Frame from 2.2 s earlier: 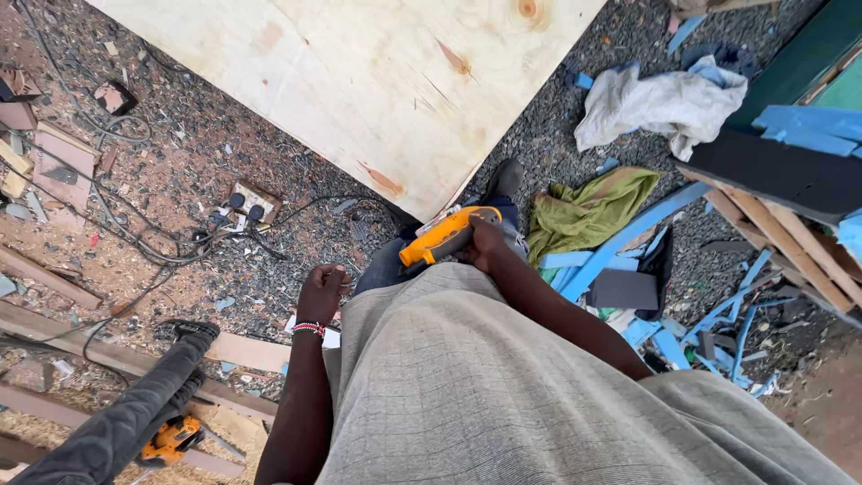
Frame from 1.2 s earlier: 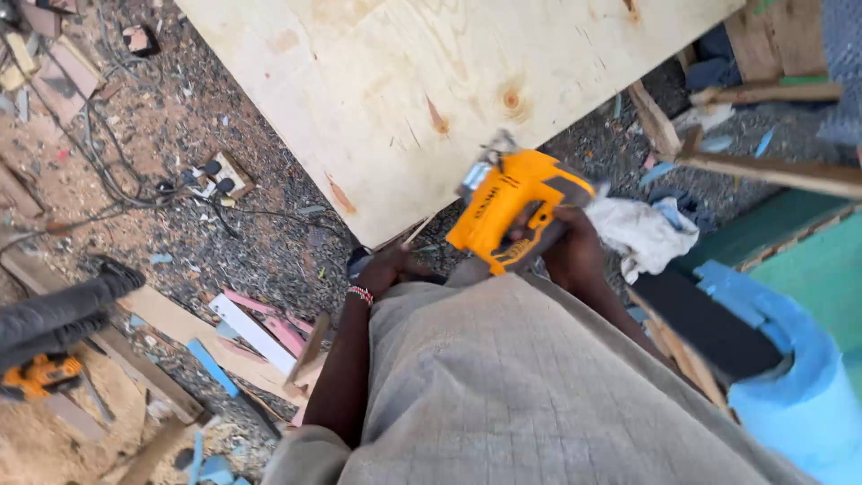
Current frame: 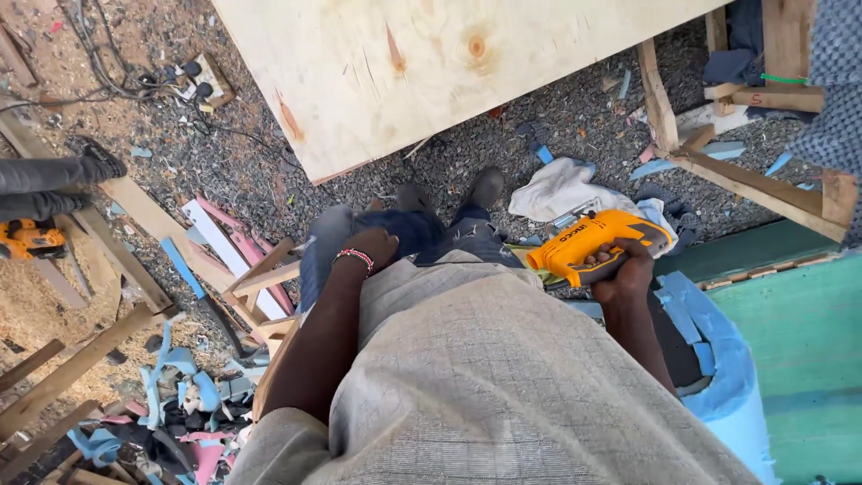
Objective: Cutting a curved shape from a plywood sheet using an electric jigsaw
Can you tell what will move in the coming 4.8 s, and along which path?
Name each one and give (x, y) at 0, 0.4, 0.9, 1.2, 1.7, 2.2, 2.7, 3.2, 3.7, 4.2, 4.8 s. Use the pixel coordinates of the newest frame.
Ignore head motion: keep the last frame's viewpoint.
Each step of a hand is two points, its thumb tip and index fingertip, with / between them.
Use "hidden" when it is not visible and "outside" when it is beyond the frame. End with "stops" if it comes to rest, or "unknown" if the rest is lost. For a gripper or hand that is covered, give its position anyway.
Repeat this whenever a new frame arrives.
orange electric jigsaw: (597, 247) (592, 211) (532, 156) (524, 156) (526, 146) (517, 150) (511, 142) (514, 139) (509, 138) (502, 134) (494, 114)
black jigsaw power cord: (451, 264) (452, 245) (453, 219) (467, 176) (473, 138) (476, 139) (472, 140) (475, 135) (470, 133) (462, 130) (453, 119)
left hand: (397, 237)/(387, 252) (343, 210)/(336, 219) (387, 190)/(376, 174) (463, 133)/(453, 68) (467, 121)/(457, 48) (464, 122)/(453, 48) (463, 123)/(453, 46) (461, 118)/(452, 45) (458, 117)/(451, 44) (446, 104)/(447, 45) (448, 93)/(442, 51)
right hand: (613, 241)/(614, 245) (592, 223)/(601, 219) (535, 193)/(541, 181) (520, 187)/(529, 177) (517, 167)/(524, 156) (509, 168)/(514, 160) (498, 159)/(504, 151) (502, 153)/(503, 146) (496, 150)/(498, 142) (476, 146)/(491, 132) (465, 133)/(482, 115)

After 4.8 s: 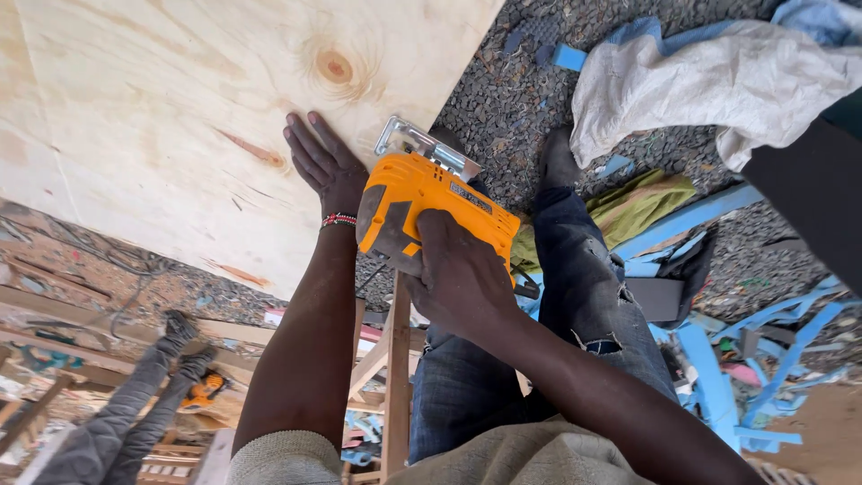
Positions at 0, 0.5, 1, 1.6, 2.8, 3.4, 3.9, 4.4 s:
orange electric jigsaw: (431, 205) (382, 212) (380, 239) (380, 228) (327, 201) (296, 185) (254, 170) (219, 165)
black jigsaw power cord: (373, 273) (374, 290) (308, 320) (326, 306) (322, 305) (312, 306) (297, 314) (291, 316)
left hand: (368, 150)/(312, 118) (417, 171)/(317, 124) (244, 119)/(227, 119) (259, 103)/(226, 103) (254, 102)/(200, 102) (249, 112)/(195, 105) (237, 119)/(188, 107) (238, 124)/(184, 108)
right hand: (406, 271)/(412, 226) (408, 265)/(426, 252) (393, 260)/(405, 292) (393, 249)/(402, 273) (343, 221)/(353, 242) (311, 207)/(316, 208) (266, 185)/(272, 190) (225, 178)/(236, 180)

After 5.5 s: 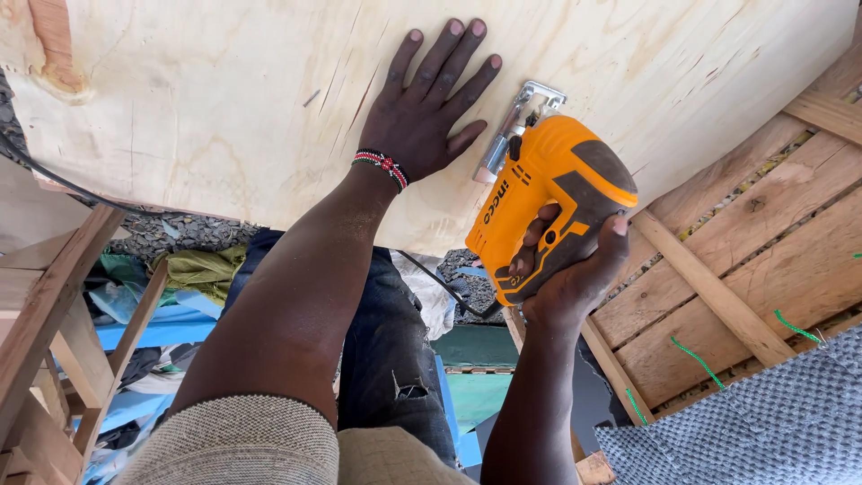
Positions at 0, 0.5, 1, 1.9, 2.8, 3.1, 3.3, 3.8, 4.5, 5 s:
orange electric jigsaw: (550, 197) (549, 196) (552, 192) (559, 173) (576, 148) (585, 132) (589, 127) (604, 107) (629, 70) (649, 48)
left hand: (488, 118)/(498, 55) (488, 119)/(499, 55) (489, 119)/(500, 56) (482, 119)/(499, 56) (526, 15)/outside (535, 16)/outside (546, 15)/outside (553, 27)/outside (553, 16)/outside (550, 17)/outside
right hand: (618, 225)/(543, 215) (610, 230)/(548, 209) (557, 205)/(548, 231) (577, 191)/(570, 218) (588, 164)/(584, 191) (602, 150)/(592, 174) (607, 142)/(598, 167) (631, 115)/(615, 146) (659, 77)/(642, 106) (680, 53)/(662, 79)

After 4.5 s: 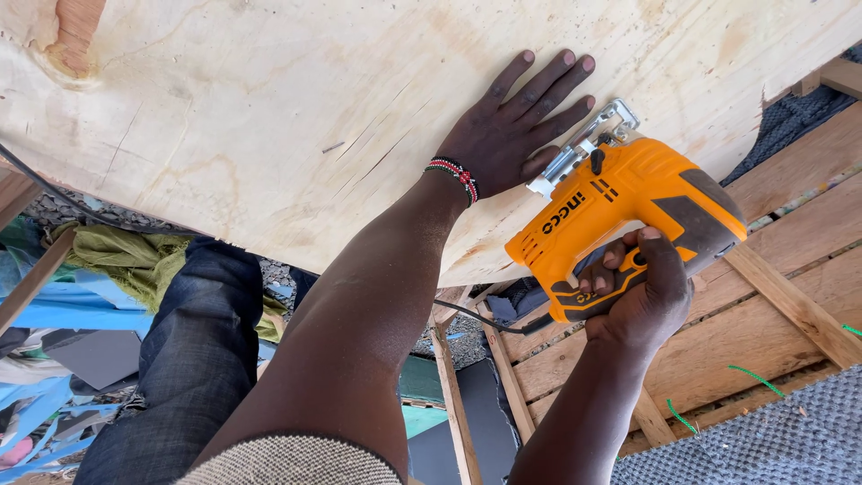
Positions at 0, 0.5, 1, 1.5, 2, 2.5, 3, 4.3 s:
orange electric jigsaw: (624, 218) (641, 207) (660, 197) (686, 183) (704, 185) (720, 158) (743, 133) (797, 99)
black jigsaw power cord: (135, 229) (128, 223) (127, 221) (157, 225) (473, 280) (259, 209) (279, 184) (310, 165)
left hand: (567, 145)/(595, 95) (562, 142)/(594, 94) (562, 145)/(597, 93) (562, 144)/(598, 95) (635, 57)/(685, 2) (682, 33)/outside (685, 25)/outside (696, 29)/outside
right hand: (646, 233)/(627, 249) (664, 220)/(646, 233) (683, 211)/(662, 220) (705, 196)/(685, 211) (712, 191)/(693, 210) (735, 170)/(710, 192) (768, 150)/(734, 168) (829, 110)/(790, 128)

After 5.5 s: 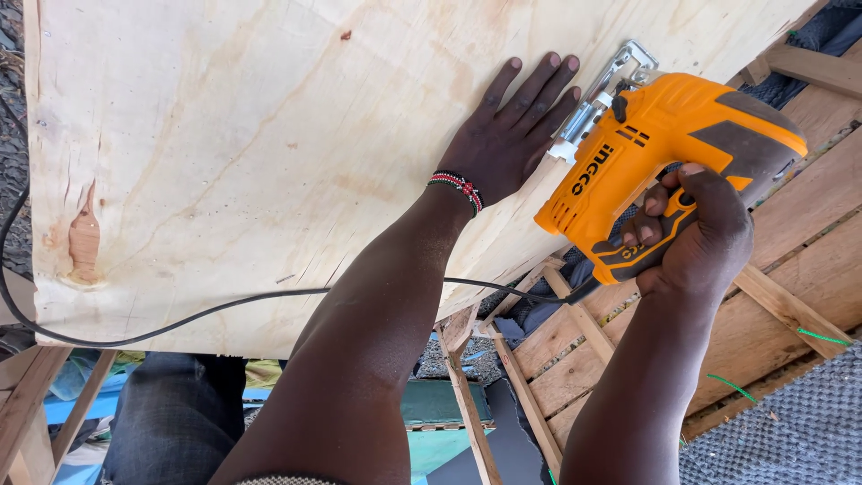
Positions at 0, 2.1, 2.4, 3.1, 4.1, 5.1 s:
orange electric jigsaw: (663, 164) (608, 157) (579, 138) (696, 124) (689, 86) (725, 69)
black jigsaw power cord: (276, 294) (514, 249) (366, 281) hidden outside outside
left hand: (554, 138)/(580, 87) (557, 219)/(543, 256) (190, 338)/(152, 344) unknown
right hand: (689, 173)/(668, 184) (674, 131)/(641, 133) (625, 105)/(612, 123) (720, 108)/(702, 119) (696, 109)/(672, 121) (735, 93)/(704, 101)

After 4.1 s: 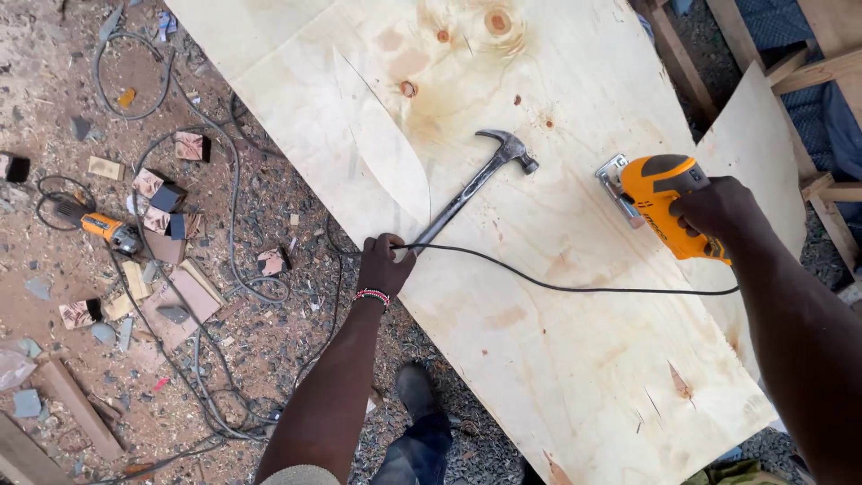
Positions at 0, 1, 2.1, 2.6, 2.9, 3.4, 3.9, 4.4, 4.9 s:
orange electric jigsaw: (665, 202) (667, 187) (659, 190) (679, 207) (679, 205) (672, 190) (670, 184) (663, 181) (663, 174)
black jigsaw power cord: (519, 273) (560, 273) stops
steel claw hammer: (471, 189) (407, 134) (301, 45) hidden hidden hidden hidden hidden hidden
left hand: (415, 255)/(400, 244) (382, 175)/(356, 171) (572, 182)/(563, 140) stops
right hand: (680, 209)/(681, 211) (681, 197)/(681, 190) (677, 207)/(677, 207) (693, 221)/(714, 233) (689, 221)/(711, 232) (684, 203)/(700, 214) (679, 197)/(695, 207) (681, 195)/(689, 199) (677, 188)/(685, 193)

